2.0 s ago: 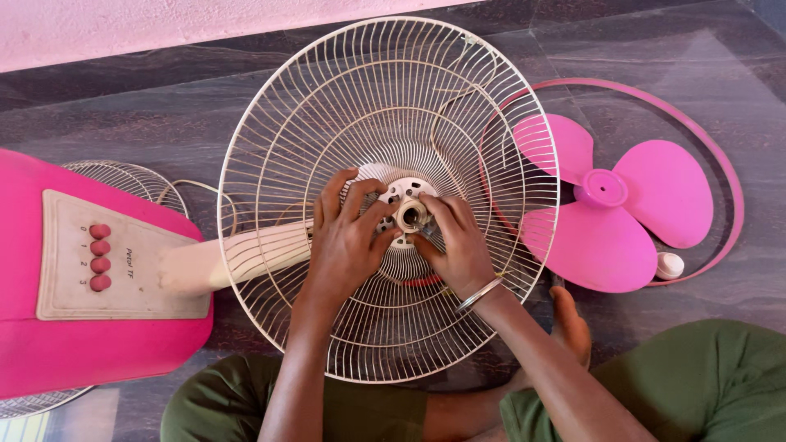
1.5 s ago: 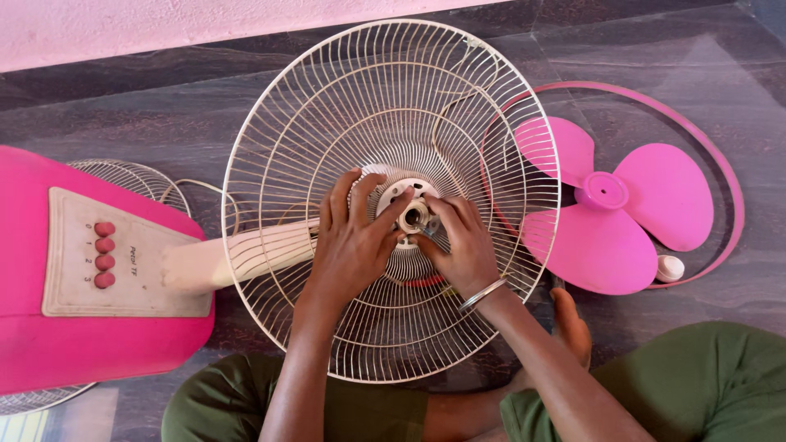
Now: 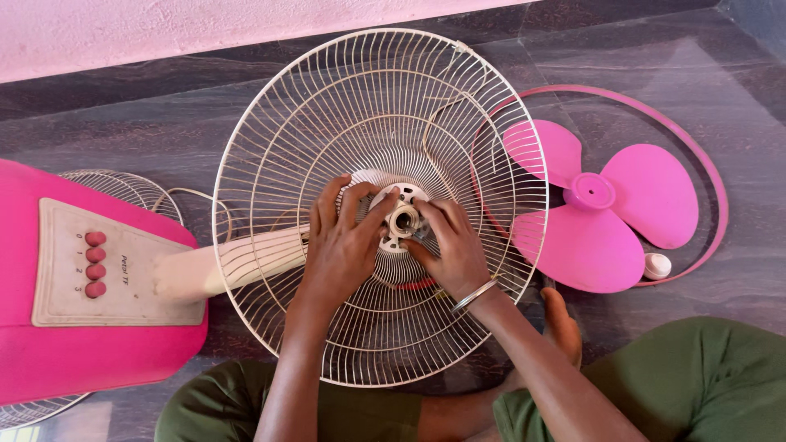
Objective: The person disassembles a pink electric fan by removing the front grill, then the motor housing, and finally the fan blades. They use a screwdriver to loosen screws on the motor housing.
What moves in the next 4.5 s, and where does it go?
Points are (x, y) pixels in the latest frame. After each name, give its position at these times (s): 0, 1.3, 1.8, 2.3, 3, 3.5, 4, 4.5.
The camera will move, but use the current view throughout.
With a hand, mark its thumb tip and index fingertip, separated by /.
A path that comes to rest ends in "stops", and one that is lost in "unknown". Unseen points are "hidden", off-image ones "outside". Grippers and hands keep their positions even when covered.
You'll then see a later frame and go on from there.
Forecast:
left hand: (379, 229)/(395, 196) (390, 243)/(388, 215) (384, 241)/(398, 204) (391, 249)/(391, 210) (392, 243)/(391, 213) (389, 242)/(393, 212) (385, 239)/(391, 196) (386, 239)/(393, 205)

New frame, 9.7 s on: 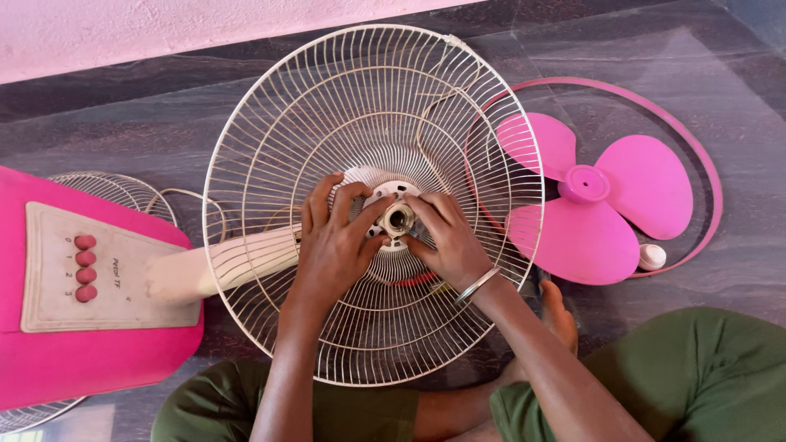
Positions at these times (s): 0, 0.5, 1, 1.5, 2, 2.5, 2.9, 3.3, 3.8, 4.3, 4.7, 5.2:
left hand: (387, 241)/(391, 202) (383, 235)/(388, 204) (388, 243)/(385, 210) (389, 244)/(385, 214) (388, 237)/(396, 197) (385, 241)/(392, 202) (383, 235)/(388, 207) (384, 243)/(390, 207) (386, 244)/(382, 217) (389, 242)/(396, 199) (390, 246)/(386, 205) (388, 235)/(387, 206)

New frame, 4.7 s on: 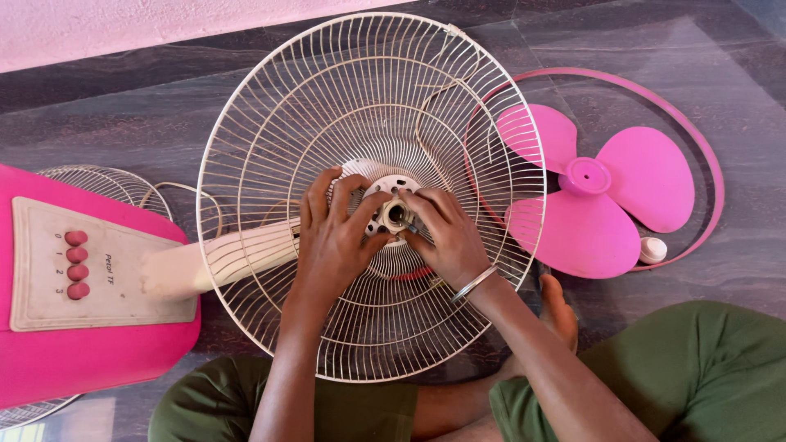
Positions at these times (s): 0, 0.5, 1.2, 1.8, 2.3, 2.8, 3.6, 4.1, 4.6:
left hand: (390, 241)/(386, 198) (388, 229)/(387, 200) (384, 227)/(380, 209) (375, 226)/(391, 193) (381, 228)/(389, 198) stops

